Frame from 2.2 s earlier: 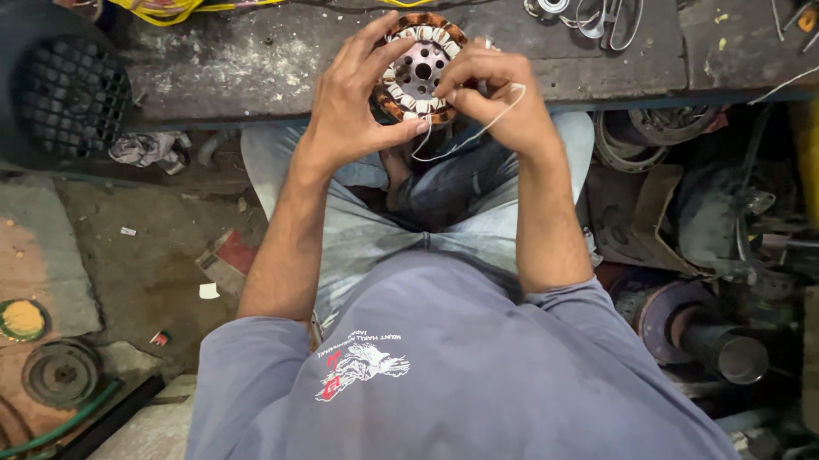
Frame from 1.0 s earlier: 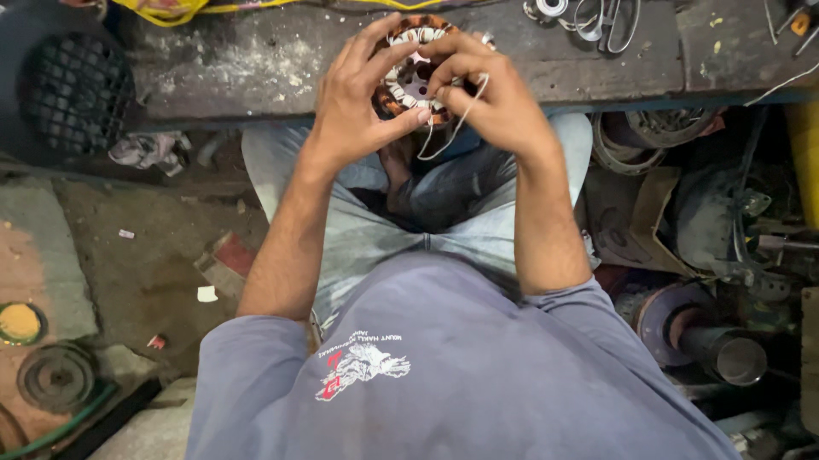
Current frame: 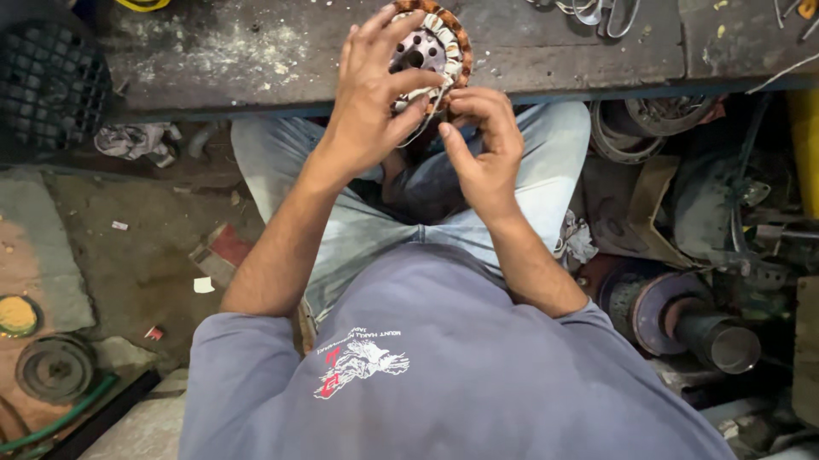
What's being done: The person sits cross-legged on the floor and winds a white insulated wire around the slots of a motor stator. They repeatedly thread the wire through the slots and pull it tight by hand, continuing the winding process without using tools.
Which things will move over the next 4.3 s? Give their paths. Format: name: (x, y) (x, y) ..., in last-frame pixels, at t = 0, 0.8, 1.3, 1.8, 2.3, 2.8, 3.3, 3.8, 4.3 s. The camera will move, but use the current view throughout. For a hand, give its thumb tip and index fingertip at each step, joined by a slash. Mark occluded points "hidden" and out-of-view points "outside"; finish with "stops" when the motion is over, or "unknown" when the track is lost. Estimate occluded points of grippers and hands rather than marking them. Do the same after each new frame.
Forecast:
round copper-wound motor stator: (417, 55) (418, 54) (419, 52) (421, 41) (421, 41) (421, 41) (421, 41) (421, 41) (418, 34)
thin white wire: (425, 123) (404, 151) (415, 135) (430, 101) (422, 99) (463, 132) (480, 153) (492, 115) (429, 148)
left hand: (428, 101)/(434, 81) (423, 88)/(416, 83) (425, 95)/(423, 83) (433, 106)/(410, 105) (414, 107)/(412, 112) (368, 128)/outside (399, 49)/outside (440, 69)/(451, 51) (421, 57)/(415, 50)
right hand: (444, 123)/(454, 105) (428, 131)/(440, 119) (428, 123)/(430, 114) (429, 153)/(433, 149) (432, 156)/(434, 151) (520, 168)/(521, 166) (577, 202)/(577, 205) (572, 145)/(584, 136) (424, 168)/(427, 161)

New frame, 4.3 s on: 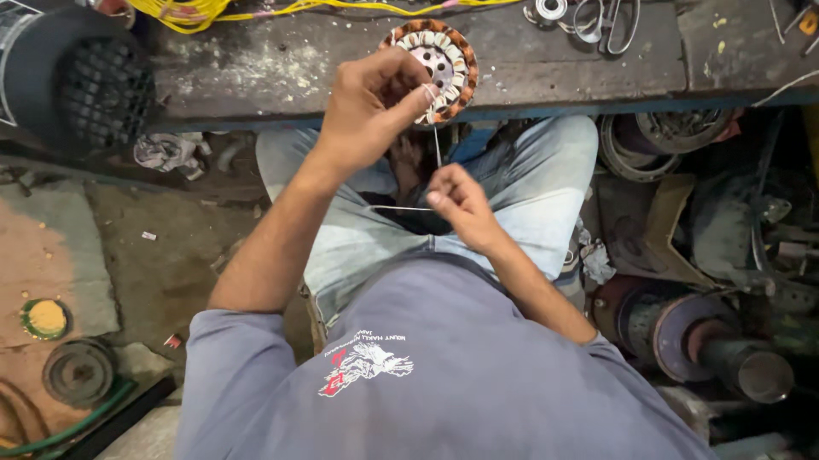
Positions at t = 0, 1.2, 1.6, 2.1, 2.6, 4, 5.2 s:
round copper-wound motor stator: (427, 72) (427, 89) (425, 90) (423, 89) (418, 88) stops
thin white wire: (438, 172) (445, 184) (452, 174) (447, 180) (425, 215) (527, 203) (446, 201)
left hand: (430, 91)/(425, 85) (428, 128)/(427, 106) (436, 138)/(432, 109) (433, 145)/(438, 125) (429, 145)/(430, 120) (422, 145)/(420, 122) (426, 167)/(426, 150)
right hand: (433, 192)/(436, 186) (442, 219)/(462, 228) (444, 213)/(465, 190) (438, 220)/(454, 205) (449, 269)/(471, 272) (631, 270)/(610, 269) (469, 224)/(474, 240)

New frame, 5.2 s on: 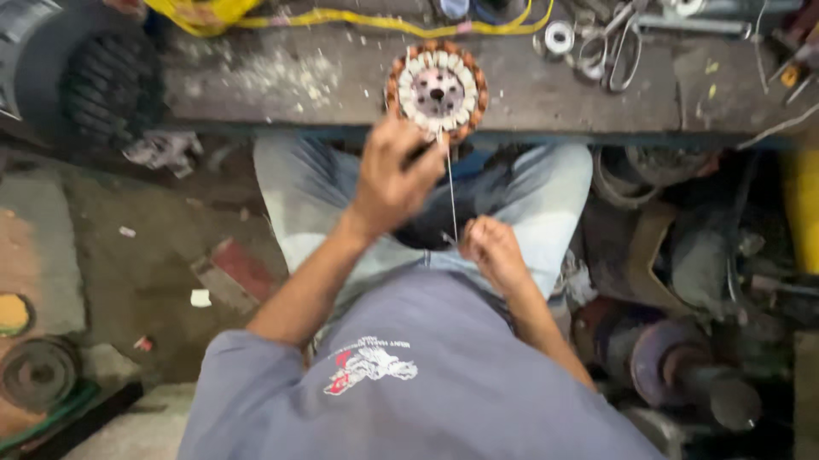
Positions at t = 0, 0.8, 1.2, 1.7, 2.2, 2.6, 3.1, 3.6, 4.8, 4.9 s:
thin white wire: (453, 204) (442, 186) (483, 192) (422, 179) (427, 183) (422, 182) (419, 181) (399, 191) (405, 136) (404, 138)
left hand: (441, 170)/(445, 153) (465, 247)/(469, 220) (446, 218)/(443, 186) (384, 175)/(392, 186) (449, 221)/(437, 219) (449, 223)/(436, 228) (428, 204)/(419, 211) (387, 151)/(374, 164) (362, 55)/(346, 71) (363, 55)/(347, 72)
right hand: (475, 228)/(478, 244) (474, 242)/(474, 243) (504, 219)/(499, 224) (495, 198)/(487, 203) (452, 224)/(453, 219) (448, 229)/(447, 221) (464, 209)/(459, 198) (485, 153)/(481, 142) (458, 112)/(461, 106) (458, 112)/(458, 106)

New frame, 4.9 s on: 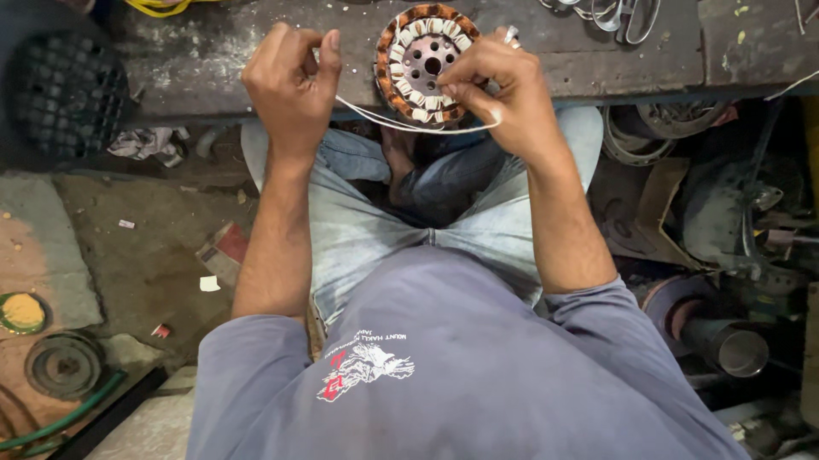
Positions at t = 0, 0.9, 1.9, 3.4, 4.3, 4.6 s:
thin white wire: (390, 123) (407, 139) (419, 130) (454, 157) (446, 134) (447, 110)
left hand: (336, 32)/(321, 52) (339, 36)/(323, 56) (342, 37)/(325, 56) (368, 64)/(329, 52) (368, 66)/(341, 69) (426, 127)/(407, 109)
right hand: (449, 89)/(449, 82) (472, 98)/(462, 90) (452, 107)/(463, 108) (454, 93)/(453, 86) (443, 89)/(450, 75) (434, 103)/(440, 96)

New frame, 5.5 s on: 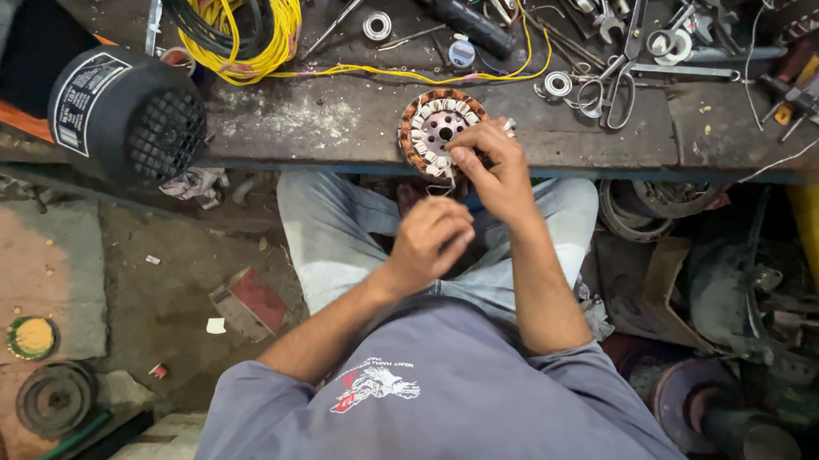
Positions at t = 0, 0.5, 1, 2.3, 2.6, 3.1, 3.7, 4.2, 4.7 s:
thin white wire: (444, 192) (433, 191) (449, 187) (446, 211) (444, 218) (437, 218) (435, 213) (464, 216) (467, 185)
left hand: (470, 233)/(465, 228) (433, 232)/(433, 229) (439, 233)/(440, 230) (435, 243)/(439, 241) (438, 239)/(435, 237) (419, 229)/(433, 216) (432, 240)/(433, 236) (476, 274)/(482, 241) (501, 251)/(494, 182)
right hand: (451, 152)/(453, 151) (443, 197)/(450, 190) (447, 208)/(443, 204) (462, 241)/(458, 238) (453, 273)/(450, 266) (420, 307)/(417, 301) (425, 279)/(421, 252) (431, 262)/(430, 242) (466, 237)/(472, 215)

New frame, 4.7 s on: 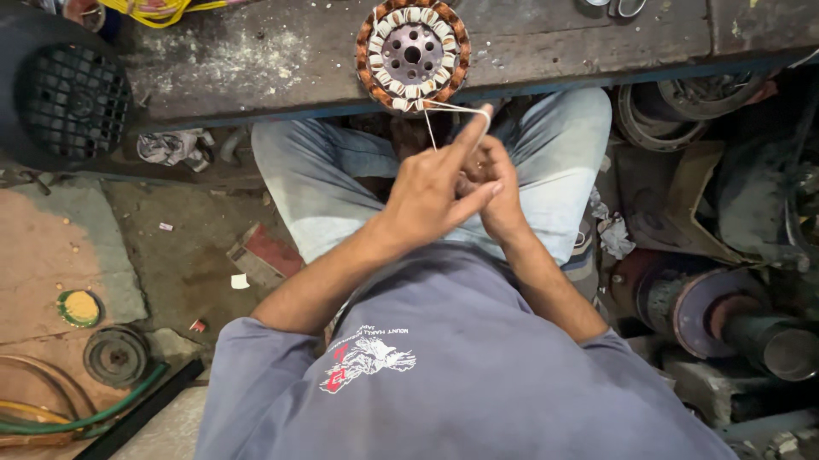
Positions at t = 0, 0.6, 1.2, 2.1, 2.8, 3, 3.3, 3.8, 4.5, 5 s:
thin white wire: (454, 110) (473, 126) (543, 141) (460, 252) (438, 210) (435, 193) (433, 165) (451, 132) (438, 160) (439, 164)
left hand: (496, 188)/(481, 103) (467, 131)/(472, 79) (437, 154)/(444, 107) (423, 161)/(418, 131) (455, 205)/(457, 212) (446, 204)/(449, 211) (439, 201)/(445, 217) (414, 125)/(409, 101) (426, 95)/(424, 83) (426, 98)/(422, 85)
right hand: (462, 171)/(467, 144) (466, 190)/(448, 210) (654, 197)/(596, 209) (526, 436)/(474, 395) (518, 277)/(499, 279) (467, 166)/(460, 165) (432, 142)/(425, 124) (449, 158)/(441, 166) (469, 172)/(458, 191) (473, 136)/(463, 167)

